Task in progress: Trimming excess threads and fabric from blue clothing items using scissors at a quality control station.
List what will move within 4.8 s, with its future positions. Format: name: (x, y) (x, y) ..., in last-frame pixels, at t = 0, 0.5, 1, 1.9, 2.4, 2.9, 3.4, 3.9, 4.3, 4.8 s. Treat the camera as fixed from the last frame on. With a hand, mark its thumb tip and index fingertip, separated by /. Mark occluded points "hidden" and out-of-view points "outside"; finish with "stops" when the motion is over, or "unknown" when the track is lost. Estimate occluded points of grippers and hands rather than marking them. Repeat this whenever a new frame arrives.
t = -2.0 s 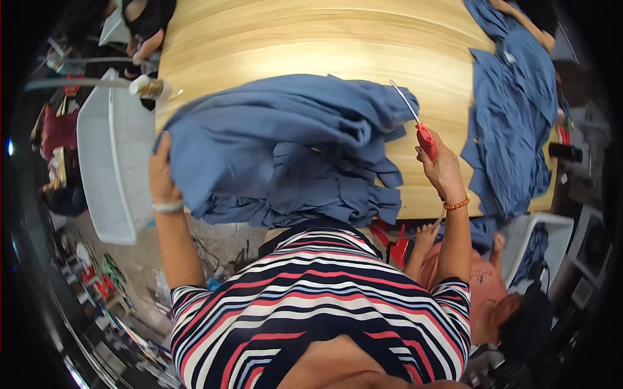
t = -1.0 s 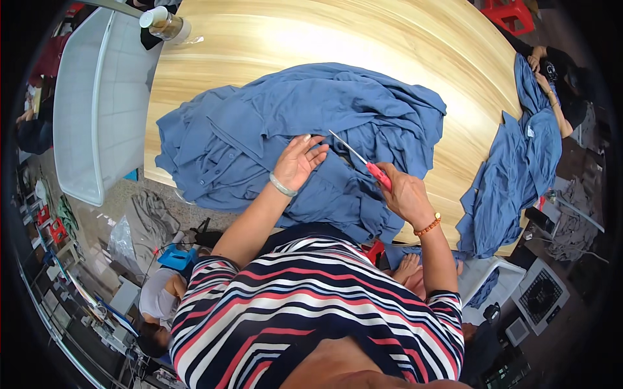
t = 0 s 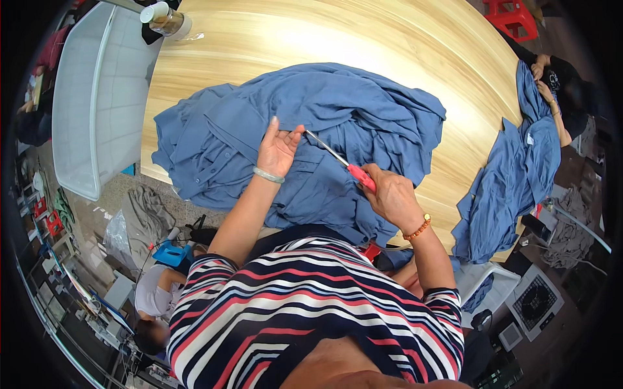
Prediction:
red-handled tool with long metal tip: (355, 172) (332, 161) (370, 154) (335, 166) (326, 162) (379, 180) (422, 196) (354, 182) (270, 197) (427, 143)
blue long-sleeved shirt: (316, 109) (317, 109) (333, 104) (345, 110) (389, 127) (489, 201) (489, 208) stops
blue long-sleeved shirt: hidden hidden hidden hidden hidden (361, 196) (289, 149) (271, 147) (287, 138) (302, 134)
left hand: (280, 121)/(286, 126) (277, 118)/(282, 126) (302, 96)/(298, 88) (294, 107)/(293, 109) (339, 155)/(339, 149) (404, 248)/(405, 246) (286, 174)/(281, 154) (238, 157)/(223, 147) (227, 153)/(228, 148) (218, 125)/(223, 127)
right hand: (364, 184)/(366, 171) (343, 178)/(351, 169) (369, 166)/(378, 158) (344, 187)/(355, 175) (339, 174)/(344, 165) (474, 218)/(485, 216) (417, 209)/(427, 191) (359, 196)/(358, 171) (295, 208)/(293, 195) (418, 154)/(426, 138)

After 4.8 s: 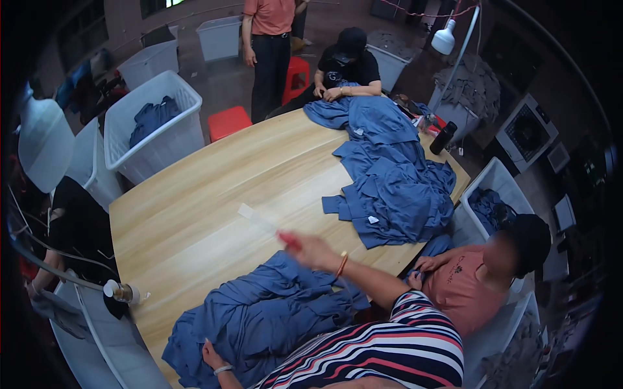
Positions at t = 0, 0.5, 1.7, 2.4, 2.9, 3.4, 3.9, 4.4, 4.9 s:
red-handled tool with long metal tip: (286, 238) (394, 110) (245, 322) (258, 335) (295, 313) (332, 288) (287, 297) (308, 284) (308, 233)
blue long-sleeved shirt: (258, 306) (256, 318) (242, 321) (252, 307) (345, 226) (384, 197) stops
blue long-sleeved shirt: hidden hidden hidden hidden (224, 340) (224, 340) (262, 311) (229, 308) (216, 305)
left hand: (204, 339)/(209, 339) (199, 344)/(201, 347) (218, 337)/(222, 340) (202, 335)/(203, 336) (340, 308)/(338, 306) (246, 360)/(220, 349) (246, 345)/(222, 330) (242, 363)/(229, 349) (174, 327)/(172, 321)
right hand: (289, 248)/(284, 237) (384, 122)/(388, 126) (258, 327)/(253, 317) (274, 332)/(270, 326) (398, 214)/(389, 215) (335, 296)/(323, 282) (299, 298)/(289, 291) (313, 294)/(296, 274) (303, 245)/(306, 241)

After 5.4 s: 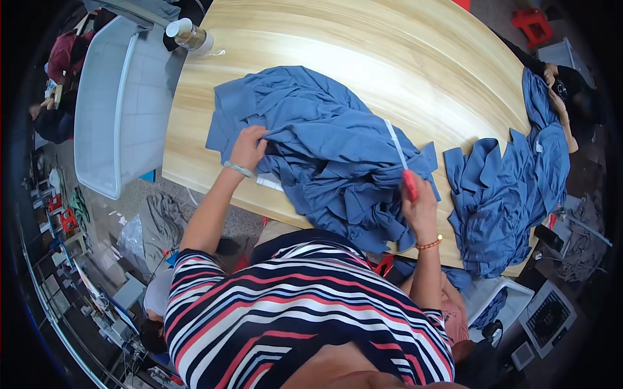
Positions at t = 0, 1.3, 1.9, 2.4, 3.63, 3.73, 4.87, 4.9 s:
red-handled tool with long metal tip: (409, 180) (353, 131) (441, 149) (400, 160) (370, 161) (367, 161) (347, 166) (347, 168)
blue long-sleeved shirt: (331, 151) (338, 146) (343, 143) (344, 132) (344, 135) (347, 138) (341, 137) (341, 138)
left hand: (265, 140)/(267, 128) (253, 90)/(260, 79) (190, 83)/(192, 75) (324, 129)/(315, 113) (324, 92)/(314, 95) (322, 95)/(316, 97) (318, 97)/(317, 100) (317, 97)/(316, 100)
right hand: (404, 186)/(412, 167) (357, 149)/(363, 143) (428, 164)/(428, 158) (397, 170)/(402, 167) (370, 176)/(380, 170) (368, 175)/(380, 170) (352, 182)/(365, 176) (351, 184)/(363, 177)

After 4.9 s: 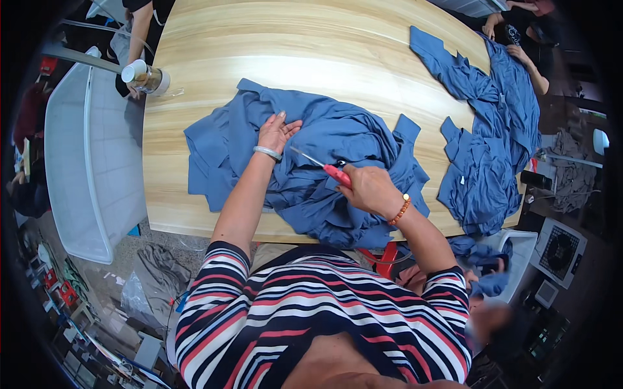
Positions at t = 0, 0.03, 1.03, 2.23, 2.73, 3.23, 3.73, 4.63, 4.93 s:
red-handled tool with long metal tip: (333, 172) (333, 174) (350, 203) (464, 115) (372, 144) (331, 185) (325, 200) (304, 182) (315, 194)
blue long-sleeved shirt: (316, 146) (316, 146) (318, 149) (372, 46) (330, 68) stops
blue long-sleeved shirt: hidden hidden hidden (296, 151) (296, 151) (281, 153) stops
left hand: (283, 112)/(283, 115) (282, 112)/(282, 115) (286, 152)/(288, 149) (230, 21)/(242, 8) (265, 137)/(260, 133) (274, 188)/(265, 185) (276, 198)/(272, 200) (271, 173)/(271, 177) (267, 173)/(267, 178)
right hand: (342, 187)/(352, 177) (341, 189)/(351, 179) (357, 215)/(365, 207) (453, 117)/(470, 119) (373, 159)/(373, 131) (341, 195)/(333, 171) (337, 208)/(333, 194) (316, 192)/(319, 181) (326, 204)/(327, 190)

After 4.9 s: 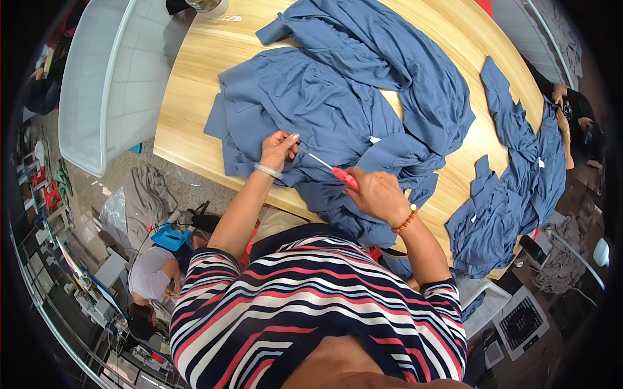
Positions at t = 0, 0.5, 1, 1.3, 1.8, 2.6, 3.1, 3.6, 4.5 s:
red-handled tool with long metal tip: (342, 175) (394, 132) (359, 179) (312, 194) (287, 158) (315, 169) (314, 184) (312, 192) (285, 175)
blue long-sleeved shirt: (316, 117) (350, 91) (390, 79) stops
blue long-sleeved shirt: hidden (322, 178) (305, 152) (303, 145) (304, 132) (300, 133) (299, 138) stops
left hand: (297, 134)/(295, 139) (378, 20)/(362, 15) (258, 183)/(256, 168) (267, 179)/(262, 159) (276, 162)/(275, 150) (258, 158)/(248, 142) (244, 158)/(247, 154) (257, 175)/(250, 171) (237, 148)/(237, 147)
right hand: (349, 190)/(354, 175) (391, 148)/(402, 120) (364, 191)/(362, 165) (325, 205)/(320, 184) (296, 170)/(299, 154) (323, 180)/(321, 163) (322, 192)/(322, 180) (322, 201)/(324, 190) (294, 184)/(301, 175)

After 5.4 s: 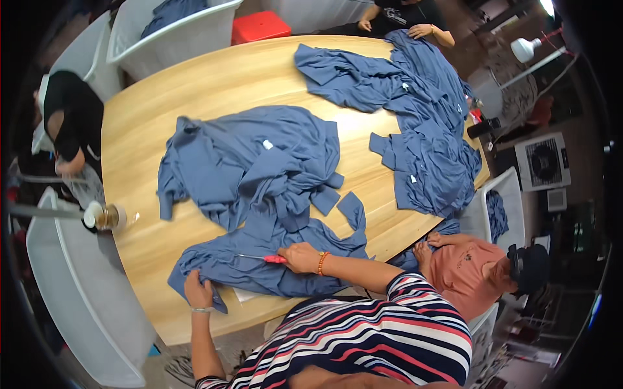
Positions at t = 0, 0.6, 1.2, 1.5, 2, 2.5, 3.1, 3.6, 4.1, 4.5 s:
red-handled tool with long metal tip: (272, 259) (369, 138) (352, 107) (343, 134) (381, 155) (363, 167) (358, 189) (370, 190) (361, 197) (351, 225)
blue long-sleeved shirt: (253, 165) (249, 167) (209, 264) (204, 254) stops
blue long-sleeved shirt: (268, 263) (350, 227) stops
blue long-sleeved shirt: (365, 83) (365, 83) (363, 80) (374, 94) (360, 99) (331, 122) (317, 125) (323, 129) (313, 139) (311, 135)
left hand: (207, 283)/(198, 270) (253, 150)/(247, 122) (223, 246)/(211, 223) (255, 153)/(248, 132) (321, 115)/(317, 104) (275, 170)/(278, 161) (277, 198)/(279, 179) (295, 201)/(294, 198) (307, 191)/(296, 189) (305, 191)/(301, 195)
right hand: (286, 261)/(284, 255) (365, 145)/(368, 138) (350, 115)/(353, 114) (345, 145)/(340, 141) (378, 160)/(374, 155) (363, 174)/(364, 165) (360, 196)/(359, 190) (370, 196)/(369, 189) (363, 203)/(361, 195) (361, 232)/(363, 224)

